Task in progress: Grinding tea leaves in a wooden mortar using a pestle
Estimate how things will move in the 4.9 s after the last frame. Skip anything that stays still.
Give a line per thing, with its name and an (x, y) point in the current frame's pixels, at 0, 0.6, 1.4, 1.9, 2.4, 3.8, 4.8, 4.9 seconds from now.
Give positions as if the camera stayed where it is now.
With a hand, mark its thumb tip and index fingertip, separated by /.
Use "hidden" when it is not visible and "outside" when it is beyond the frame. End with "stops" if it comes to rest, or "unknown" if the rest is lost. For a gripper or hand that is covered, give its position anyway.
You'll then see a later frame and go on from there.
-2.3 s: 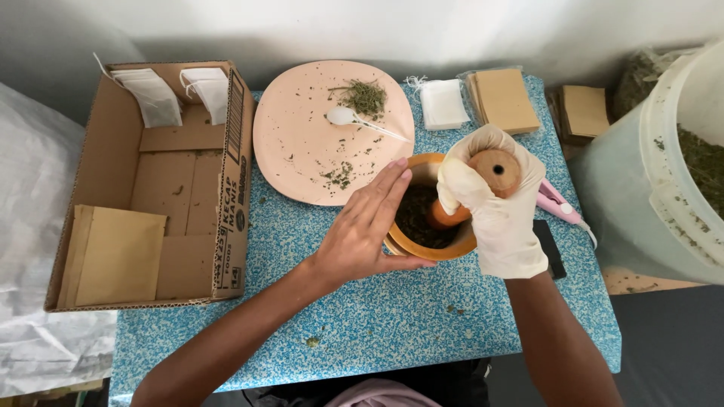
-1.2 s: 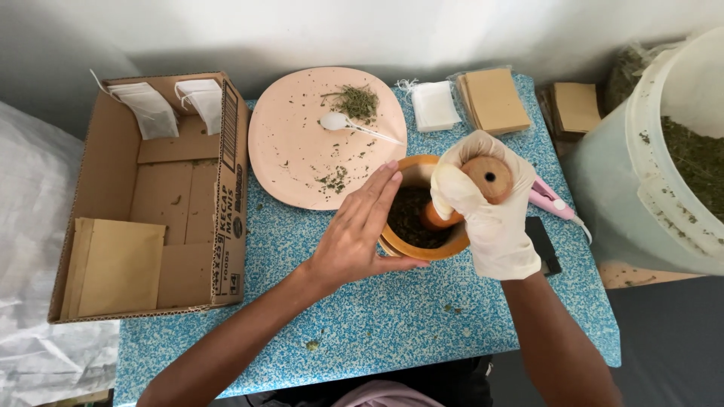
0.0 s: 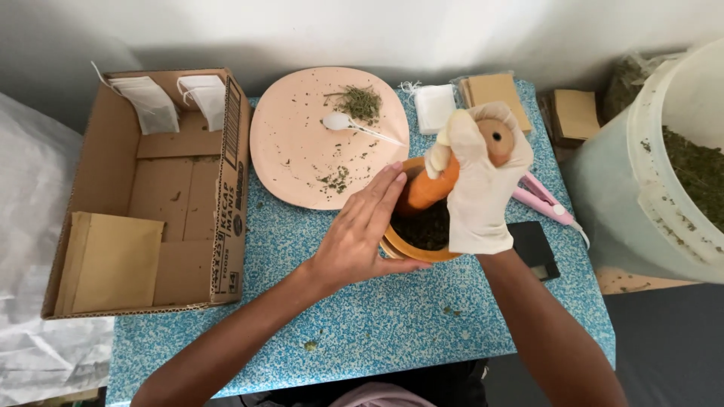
wooden pestle: (450, 172) (479, 188) (458, 186) (444, 193) (464, 201) (456, 196) (462, 192) (477, 199)
right hand: (455, 121)/(463, 136) (459, 155)/(461, 169) (447, 144)/(455, 156) (421, 147)/(437, 169) (445, 163)/(453, 174) (422, 151)/(436, 167) (441, 150)/(451, 161) (446, 155)/(459, 166)

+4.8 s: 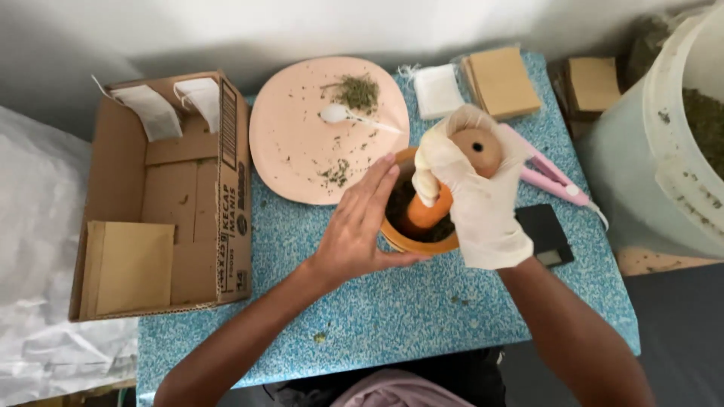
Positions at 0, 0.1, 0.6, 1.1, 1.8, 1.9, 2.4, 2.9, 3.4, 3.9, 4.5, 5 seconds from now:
wooden pestle: (448, 183) (462, 190) (452, 183) (466, 179) (437, 195) (442, 184) (429, 188) (438, 178) (452, 160) (452, 181) (457, 175) (454, 163)
right hand: (424, 140)/(435, 151) (428, 145)/(442, 157) (426, 145)/(441, 138) (436, 136)/(451, 148) (406, 165)/(421, 175) (409, 147)/(420, 155) (391, 157)/(405, 163) (426, 121)/(437, 142) (443, 110)/(451, 123) (417, 142)/(428, 151) (425, 131)/(439, 142) (440, 113)/(452, 124)

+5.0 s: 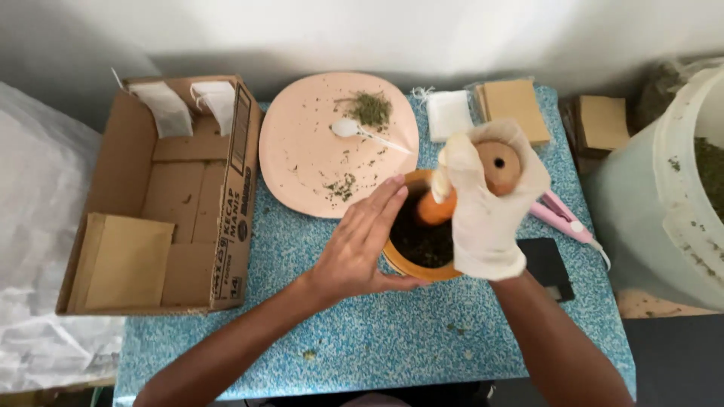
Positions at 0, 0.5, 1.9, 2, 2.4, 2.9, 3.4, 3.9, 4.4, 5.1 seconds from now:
wooden pestle: (463, 189) (445, 195) (450, 180) (443, 190) (459, 196) (444, 191) (454, 181) (447, 208) (446, 201) (458, 201)
right hand: (453, 138)/(464, 150) (427, 134)/(432, 155) (466, 121)/(468, 144) (457, 127)/(458, 150) (432, 160)/(441, 176) (443, 141)/(448, 161) (454, 130)/(464, 144) (416, 175)/(428, 188) (410, 174)/(423, 188) (454, 172)/(468, 165)

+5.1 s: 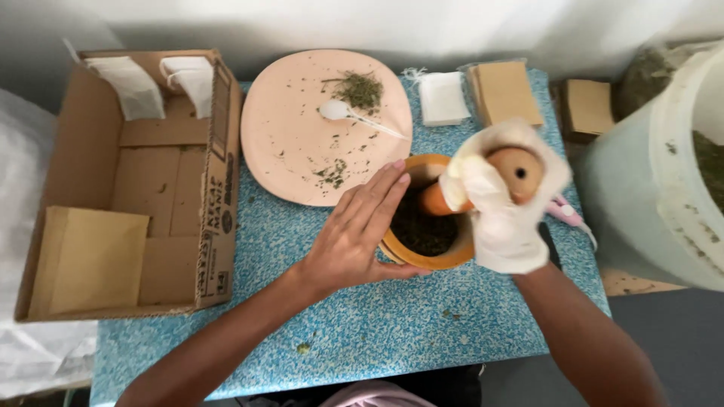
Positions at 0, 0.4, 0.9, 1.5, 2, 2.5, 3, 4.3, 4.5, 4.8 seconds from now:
wooden pestle: (469, 189) (446, 186) (460, 195) (451, 192) (466, 187) (449, 172) (453, 186) (457, 186) (472, 177) (462, 188)
right hand: (466, 157)/(480, 150) (440, 130)/(443, 150) (422, 173)/(432, 178) (426, 143)/(442, 166) (448, 189)/(448, 170) (449, 102)/(450, 128) (425, 135)/(440, 151) (434, 131)/(450, 157) (430, 152)/(442, 167) (426, 155)/(438, 176)

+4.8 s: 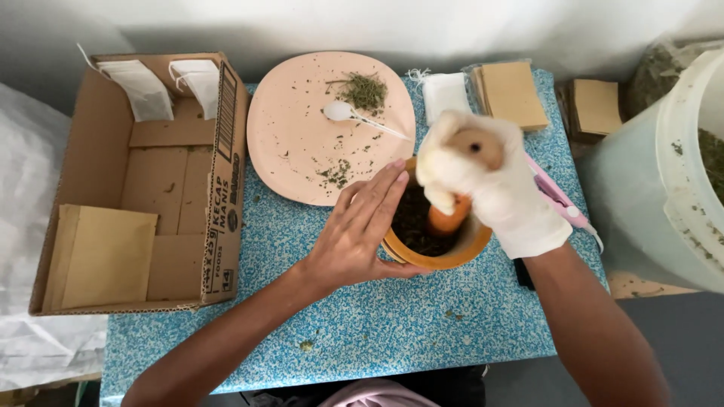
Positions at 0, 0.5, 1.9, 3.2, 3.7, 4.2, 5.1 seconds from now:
wooden pestle: (457, 189) (474, 179) (463, 205) (473, 198) (472, 205) (473, 199) (460, 189)
right hand: (421, 157)/(434, 177) (442, 146)/(452, 149) (434, 189)/(445, 182) (451, 160)/(455, 158) (465, 168)/(471, 165) (463, 160)/(472, 160) (453, 139)/(462, 151)

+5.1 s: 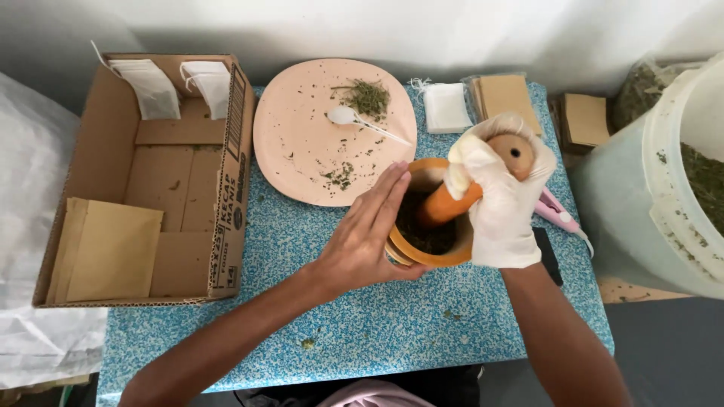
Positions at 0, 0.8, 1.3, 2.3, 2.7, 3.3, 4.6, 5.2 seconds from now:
wooden pestle: (467, 187) (467, 195) (469, 201) (452, 184) (463, 197) (447, 198) (452, 187) (463, 181)
left hand: (432, 270)/(405, 178) (437, 276)/(412, 178) (420, 280)/(410, 172) (424, 278)/(410, 173) (423, 280)/(409, 173) (423, 277)/(409, 173) stops
right hand: (462, 140)/(469, 151) (452, 161)/(458, 157) (446, 178)/(454, 171) (449, 131)/(456, 142) (464, 157)/(460, 171) (432, 160)/(436, 173) (449, 147)/(453, 162) (424, 136)/(431, 155)

